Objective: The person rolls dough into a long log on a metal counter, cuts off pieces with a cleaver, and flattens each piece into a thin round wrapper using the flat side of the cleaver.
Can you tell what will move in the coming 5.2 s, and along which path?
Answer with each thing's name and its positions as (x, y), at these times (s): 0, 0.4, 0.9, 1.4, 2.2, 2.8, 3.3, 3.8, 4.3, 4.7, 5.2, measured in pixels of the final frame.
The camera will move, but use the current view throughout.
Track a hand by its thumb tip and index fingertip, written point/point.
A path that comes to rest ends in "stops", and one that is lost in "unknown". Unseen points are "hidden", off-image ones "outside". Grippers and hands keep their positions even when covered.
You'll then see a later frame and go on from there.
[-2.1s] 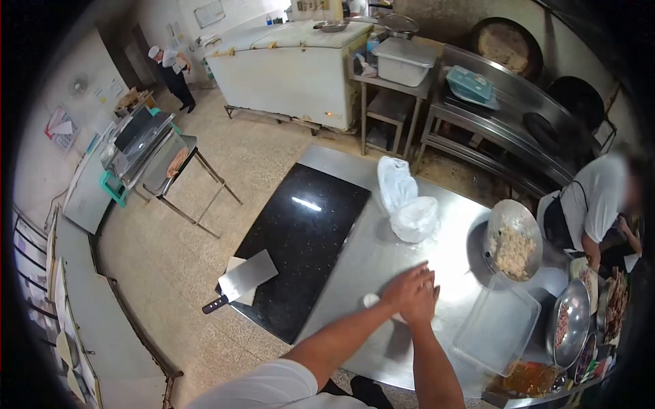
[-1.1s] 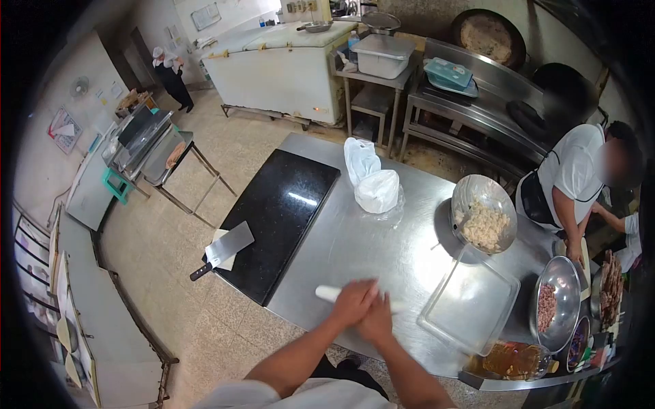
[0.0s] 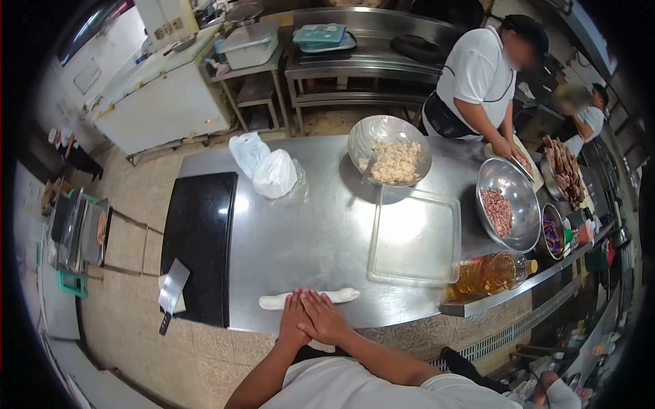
long white dough log: (309, 299) (304, 261) (303, 297) (310, 273) (306, 273) (305, 283) (321, 292) (318, 301) (305, 302) (311, 278) (311, 301)
left hand: (315, 314)/(310, 291) (314, 235)/(312, 211) (297, 305)/(298, 284) (299, 270)/(285, 249) (285, 247)/(278, 225) (280, 274)/(269, 251) (279, 304)/(269, 286) (279, 303)/(270, 290) (303, 318)/(306, 297) (309, 269)/(309, 246) (295, 315)/(288, 294)
right hand: (298, 323)/(303, 291) (293, 232)/(309, 208) (302, 308)/(317, 286) (276, 263)/(282, 241) (299, 253)/(315, 234) (314, 278)/(327, 258) (362, 269)/(377, 253) (375, 274)/(383, 277) (292, 312)/(297, 293) (299, 266)/(303, 244) (303, 315)/(303, 293)

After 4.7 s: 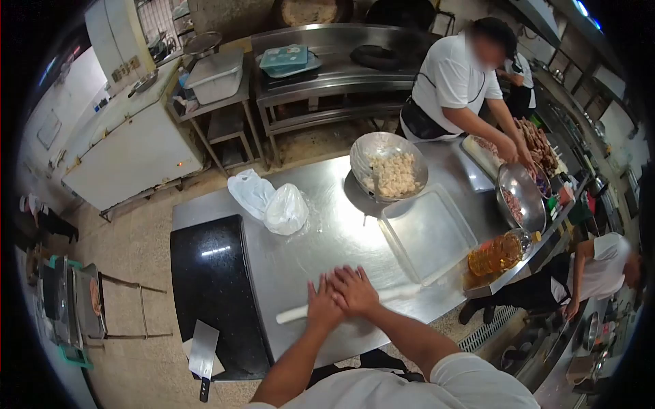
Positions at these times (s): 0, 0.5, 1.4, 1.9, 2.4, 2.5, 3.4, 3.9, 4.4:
long white dough log: (348, 303) (350, 324) (318, 338) (306, 308) (305, 322) (305, 317) (305, 303) (316, 314) (360, 293)
left hand: (344, 295)/(337, 273) (342, 342)/(328, 324) (272, 334)/(266, 338) (290, 290)/(285, 272) (352, 328)/(346, 309) (349, 305)/(340, 288) (347, 292)/(336, 272) (318, 337)/(320, 312) (330, 312)/(321, 298)
right hand: (334, 294)/(331, 273) (351, 339)/(345, 319) (362, 344)/(362, 324) (334, 278)/(345, 258) (356, 329)/(360, 308) (354, 300)/(358, 280) (347, 281)/(352, 259) (352, 333)/(356, 316) (423, 276)/(431, 289)

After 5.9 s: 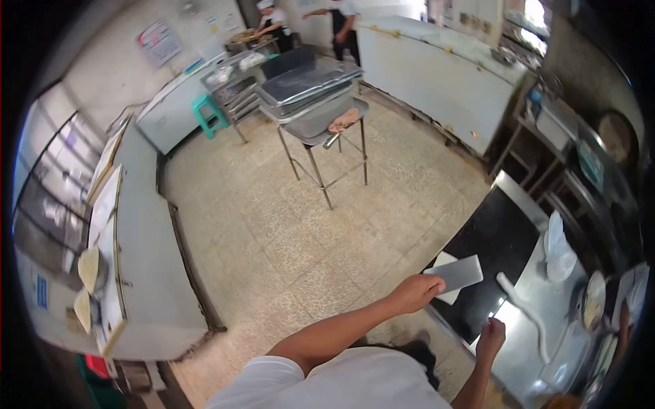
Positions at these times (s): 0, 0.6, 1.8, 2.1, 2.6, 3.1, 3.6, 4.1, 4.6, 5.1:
long white dough log: (531, 314) (531, 314) (531, 314) (531, 314) (534, 310) (542, 293) (559, 265) (524, 275) (524, 268) (526, 265)
steel cleaver with black handle: (452, 275) (449, 286) (428, 292) (419, 292) (445, 258) (509, 244) (505, 262) (485, 242) (503, 223) (454, 222)
left hand: (439, 286)/(439, 283) (367, 225)/(372, 227) (471, 229)/(473, 233) (492, 261)/(505, 265) (515, 266)/(519, 268) (529, 237)/(537, 240) (555, 219)/(555, 223) (525, 231)/(529, 233) (523, 215)/(526, 219) (500, 208)/(503, 209)
right hand: (487, 321)/(490, 317) (413, 291)/(419, 302) (420, 272)/(411, 269) (419, 266)/(414, 261) (457, 219)/(453, 216) (511, 211)/(509, 216) (508, 219)/(505, 222) (488, 202)/(487, 208) (502, 197)/(500, 200) (452, 193)/(447, 199)

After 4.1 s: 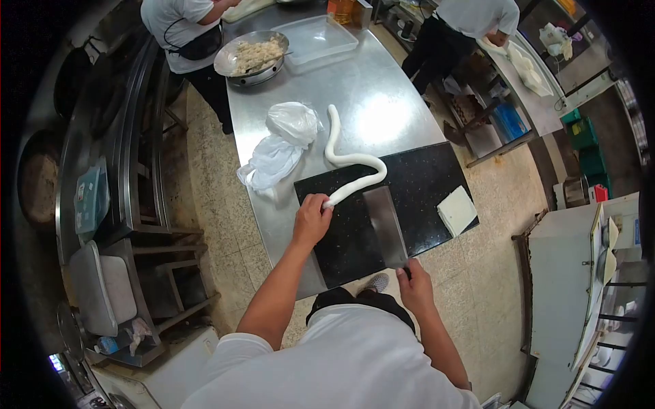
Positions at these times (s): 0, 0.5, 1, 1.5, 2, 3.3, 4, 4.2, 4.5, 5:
steel cleaver with black handle: (386, 227) (331, 236) (395, 272) (478, 229) (387, 277) (383, 257) (392, 250) (378, 276) (399, 248) (405, 255)
small dough piece / round wrapper: hidden (312, 223) hidden hidden hidden (396, 246) stops
left hand: (329, 203)/(326, 197) (312, 225)/(311, 217) (346, 255)/(335, 252) (404, 252)/(410, 227) (398, 265)/(410, 240) (393, 267)/(410, 254) (407, 254)/(422, 238) (396, 282)/(410, 267) (412, 251)/(427, 235) (418, 259)/(432, 242)
right hand: (399, 267)/(402, 261) (358, 265)/(359, 263) (412, 299)/(416, 294) (475, 243)/(467, 245) (394, 286)/(394, 289) (383, 281)/(401, 275) (386, 278)/(404, 270) (375, 302)/(392, 294) (396, 273)/(413, 264) (404, 278)/(418, 268)

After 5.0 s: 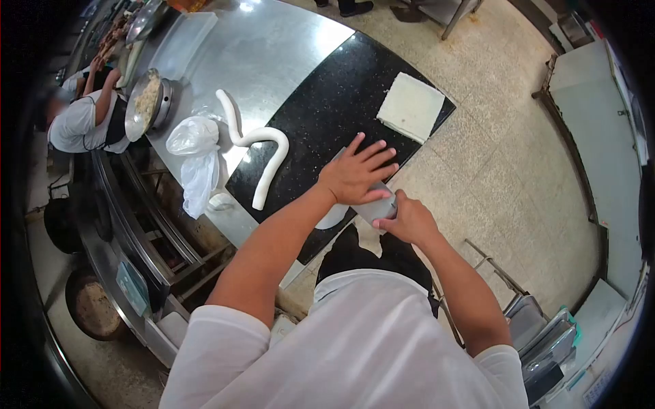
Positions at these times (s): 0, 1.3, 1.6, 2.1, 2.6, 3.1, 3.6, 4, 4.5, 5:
steel cleaver with black handle: (366, 194) (347, 234) (360, 185) (364, 193) (368, 251) (318, 202) (406, 192) (452, 149) (342, 178) (286, 215)
small dough piece / round wrapper: (331, 214) (331, 214) (331, 214) (331, 214) (311, 227) (306, 214) (363, 99) (364, 61) stops
left hand: (385, 193)/(394, 163) (360, 235)/(373, 206) (377, 183)/(387, 150) (384, 194)/(392, 162) (342, 208)/(331, 200) (310, 214)/(308, 202) (346, 92)/(339, 77) (337, 133)/(327, 114) (261, 208)/(245, 203) (256, 207)/(250, 201)
right hand: (379, 221)/(397, 199) (355, 257)/(374, 239) (368, 216)/(390, 195) (375, 219)/(396, 199) (376, 282)/(394, 271) (347, 225)/(358, 206) (436, 216)/(441, 202) (448, 181)/(447, 174) (360, 215)/(363, 214) (323, 240)/(327, 233)

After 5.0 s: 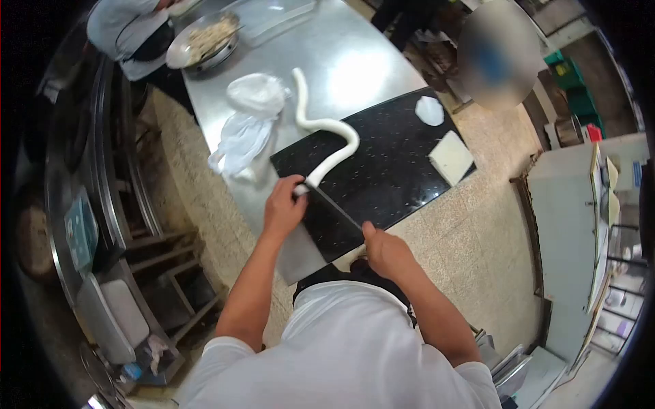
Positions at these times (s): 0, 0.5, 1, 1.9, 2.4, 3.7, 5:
steel cleaver with black handle: (336, 208) (465, 227) (397, 228) (392, 199) (397, 195) (383, 231) (398, 254)
small dough piece / round wrapper: (301, 189) hidden hidden (367, 209) (367, 209) hidden (373, 205)
left hand: (306, 189)/(301, 182) (397, 213)/(399, 184) (406, 216)/(415, 189) (403, 208)/(419, 192) (411, 199)/(427, 182) (397, 230)/(411, 209) (383, 195)/(380, 187)
right hand: (368, 239)/(370, 234) (471, 248)/(464, 250) (407, 237)/(404, 238) (391, 226)/(404, 221) (399, 222)/(415, 214) (385, 252)/(396, 242) (399, 286)/(412, 280)

